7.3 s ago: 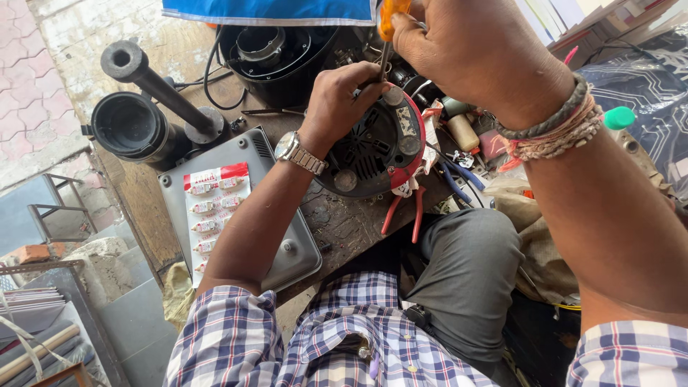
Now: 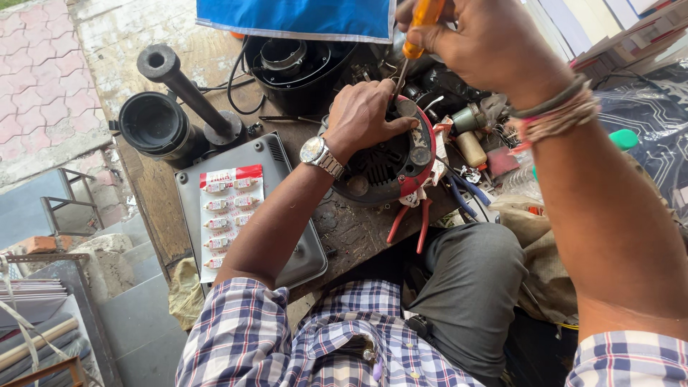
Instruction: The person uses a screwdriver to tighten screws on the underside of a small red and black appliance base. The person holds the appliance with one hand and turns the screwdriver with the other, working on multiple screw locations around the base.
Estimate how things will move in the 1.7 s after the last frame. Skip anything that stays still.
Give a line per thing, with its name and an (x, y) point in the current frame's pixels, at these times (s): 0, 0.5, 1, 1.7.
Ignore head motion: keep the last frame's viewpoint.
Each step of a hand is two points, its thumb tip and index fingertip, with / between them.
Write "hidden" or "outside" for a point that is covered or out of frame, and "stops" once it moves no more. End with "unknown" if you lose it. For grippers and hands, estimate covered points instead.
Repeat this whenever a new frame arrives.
orange-handled screwdriver: (415, 41) (438, 46) (465, 51) (597, 142)
red and black appliance base: (380, 148) (377, 150) (380, 148) (362, 127)
left hand: (414, 125)/(385, 102) (414, 124)/(383, 99) (413, 121)/(388, 84) (332, 99)/(314, 77)

